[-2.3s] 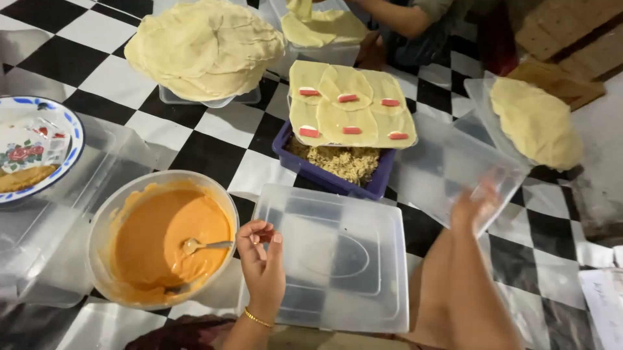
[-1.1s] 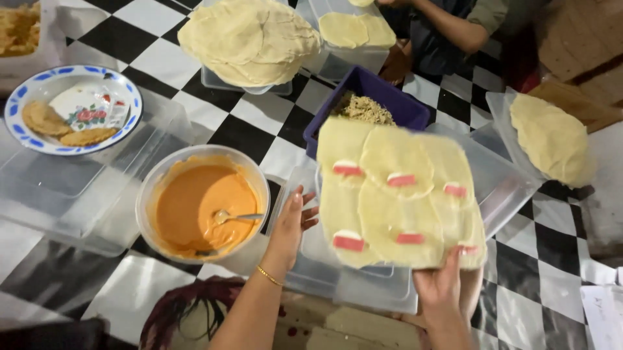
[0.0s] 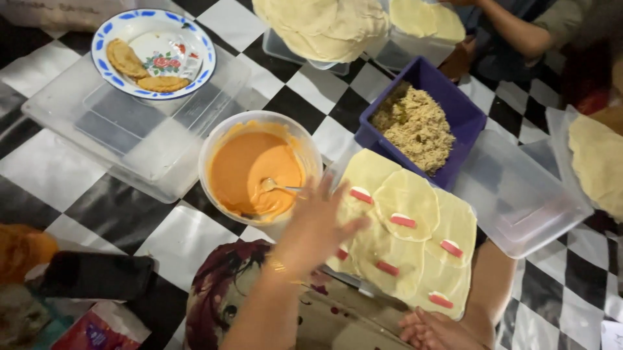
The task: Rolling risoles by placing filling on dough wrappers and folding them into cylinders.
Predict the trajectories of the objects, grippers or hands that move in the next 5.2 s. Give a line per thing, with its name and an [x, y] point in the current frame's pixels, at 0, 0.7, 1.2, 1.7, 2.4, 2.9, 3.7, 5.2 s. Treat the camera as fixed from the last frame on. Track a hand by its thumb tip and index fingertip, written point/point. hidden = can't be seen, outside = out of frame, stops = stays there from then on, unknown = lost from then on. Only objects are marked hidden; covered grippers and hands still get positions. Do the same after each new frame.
metal spoon: [282, 187] [279, 186] [263, 193] [254, 204] [387, 210] [342, 182] [247, 203] [403, 211]
left hand: [366, 220]/[344, 183] [209, 170]/[203, 189] [207, 164]/[194, 181] [205, 159]/[195, 173] [206, 162]/[191, 166] [204, 162]/[187, 165] [202, 155]/[190, 163] [197, 172]/[192, 169]
right hand: [422, 310]/[403, 326] [291, 185]/[292, 190] [275, 195]/[272, 200] [265, 205]/[264, 208] [399, 227]/[399, 221] [355, 195]/[354, 190] [255, 209]/[255, 213] [419, 231]/[414, 228]

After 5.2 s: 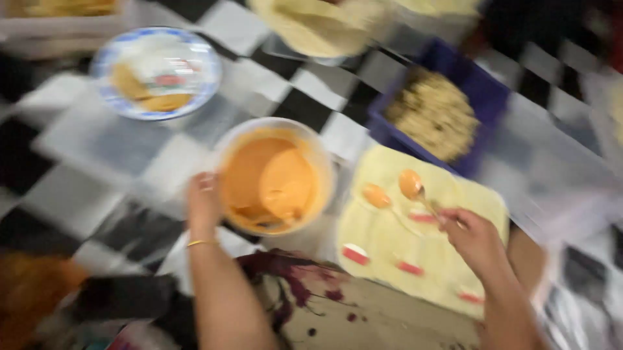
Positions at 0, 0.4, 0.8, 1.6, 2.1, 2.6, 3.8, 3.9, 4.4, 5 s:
metal spoon: [426, 202] [459, 230] [434, 194] [257, 203] [274, 202] [520, 255] [286, 208] [278, 200] [255, 200] [375, 239]
left hand: [213, 178]/[209, 176] [215, 172]/[209, 179] [216, 165]/[200, 172] [210, 161]/[201, 166] [213, 165]/[201, 166] [212, 172]/[213, 176] [219, 164]/[207, 167] stops
right hand: [445, 222]/[440, 218] [480, 252]/[480, 245] [448, 215]/[447, 206] [264, 204]/[264, 206] [297, 211]/[293, 209] [533, 282]/[528, 273] [295, 207]/[298, 212] [288, 205]/[288, 208] [269, 204]/[268, 206] [394, 258]/[388, 251]

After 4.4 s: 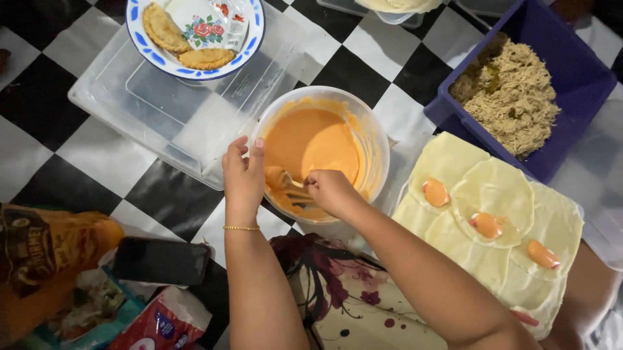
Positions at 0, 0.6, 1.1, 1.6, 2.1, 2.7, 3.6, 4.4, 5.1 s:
metal spoon: [295, 183] [432, 249] [463, 244] [316, 189] [289, 175] [444, 256] [419, 207] [288, 180] [468, 247]
left hand: [258, 138]/[247, 139] [259, 141]/[243, 143] [261, 141]/[244, 143] [257, 138]/[240, 137] [255, 133]/[241, 134] [234, 147]/[235, 168] [237, 135]/[232, 141] [231, 135]/[221, 126] [226, 139]/[222, 136]
right hand: [311, 190]/[309, 191] [458, 279]/[451, 269] [491, 277]/[484, 265] [328, 200]/[330, 194] [305, 182]/[304, 187] [478, 285]/[473, 273] [452, 235]/[445, 223] [298, 182]/[296, 185] [503, 277]/[493, 266]

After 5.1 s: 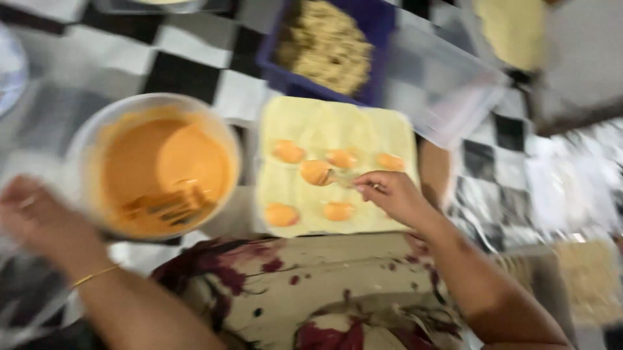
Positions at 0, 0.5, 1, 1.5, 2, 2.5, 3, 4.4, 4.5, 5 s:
metal spoon: [339, 180] [434, 222] [442, 207] [250, 167] [203, 176] stops
dough wrapper with filling (risole): [340, 138] [340, 138] [340, 138] [340, 138] [340, 138] [340, 138] [335, 149] [327, 138] stops
right hand: [363, 190]/[357, 186] [456, 242]/[448, 235] [471, 229]/[462, 221] [275, 177]/[268, 173] [262, 227]/[246, 202] [299, 347]/[277, 313] [365, 182]/[364, 178] [348, 146]/[348, 146] [348, 146]/[345, 144] [333, 169]/[328, 161]

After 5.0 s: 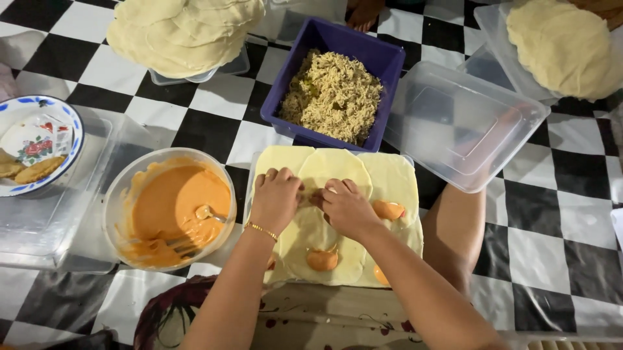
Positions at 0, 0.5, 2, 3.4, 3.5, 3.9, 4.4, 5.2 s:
dough wrapper with filling (risole): [329, 178] [337, 180] [334, 173] [334, 180] [333, 178] [333, 181] [329, 177] [332, 164]
left hand: [299, 195]/[299, 191] [312, 202]/[317, 199] [349, 221]/[347, 197] [340, 223]/[343, 201] [340, 223]/[344, 201] [319, 213]/[321, 196] [316, 180]/[320, 175] [325, 169]/[321, 159]
right hand: [326, 210]/[322, 202] [371, 206]/[366, 199] [348, 168]/[356, 171] [348, 167]/[357, 168] [348, 165]/[357, 166] [342, 183]/[345, 176] [344, 186]/[344, 185] [347, 173]/[341, 160]

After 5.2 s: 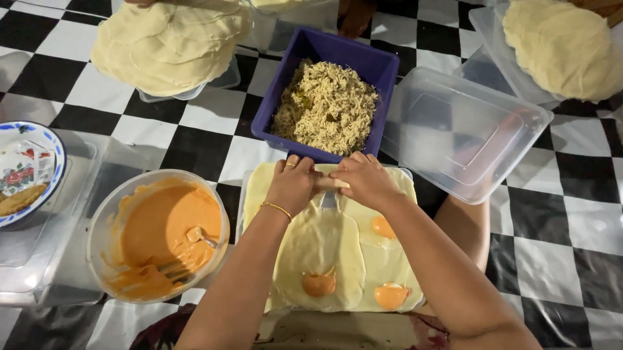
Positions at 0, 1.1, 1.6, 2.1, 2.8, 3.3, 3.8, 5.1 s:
dough wrapper with filling (risole): [328, 182] [356, 217] [400, 316] [430, 326] outside outside outside hidden
left hand: [319, 191]/[315, 180] [325, 189]/[366, 189] [336, 271]/[408, 269] [379, 340]/[385, 299] unknown
right hand: [342, 193]/[336, 180] [358, 207]/[356, 188] outside/[409, 295] outside/[439, 316] outside outside outside [339, 274]/[340, 271]

